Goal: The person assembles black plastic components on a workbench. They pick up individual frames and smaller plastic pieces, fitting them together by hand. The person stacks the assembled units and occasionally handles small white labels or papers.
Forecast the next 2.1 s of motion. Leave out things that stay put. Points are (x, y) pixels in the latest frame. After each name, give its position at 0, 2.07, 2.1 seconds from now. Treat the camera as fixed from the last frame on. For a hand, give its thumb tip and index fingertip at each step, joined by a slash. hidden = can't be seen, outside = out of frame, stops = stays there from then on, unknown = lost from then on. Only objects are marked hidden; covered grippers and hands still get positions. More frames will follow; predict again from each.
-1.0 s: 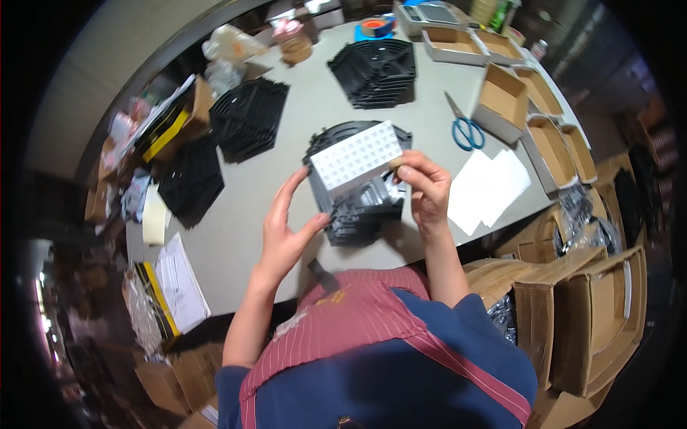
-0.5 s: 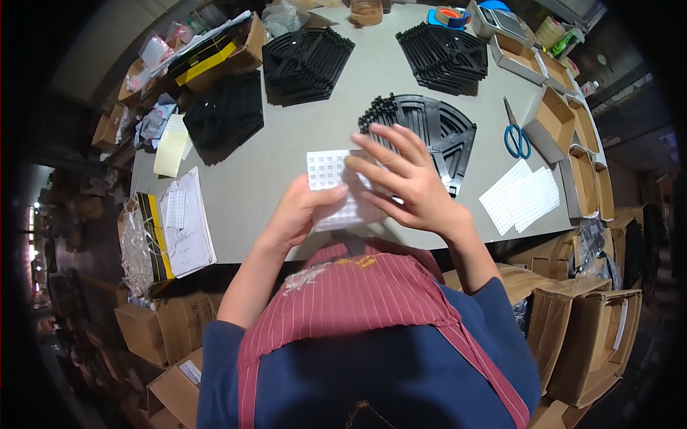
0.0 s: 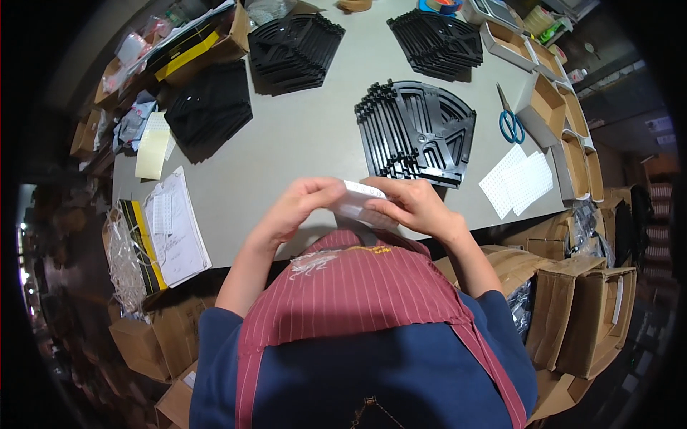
white label sheet: (360, 202) (287, 212) (288, 213)
left hand: (341, 188)/(352, 187) (275, 212)/(272, 205) (275, 213)/(272, 206)
right hand: (372, 207)/(367, 186) (300, 201)/(290, 192) (301, 201)/(291, 194)

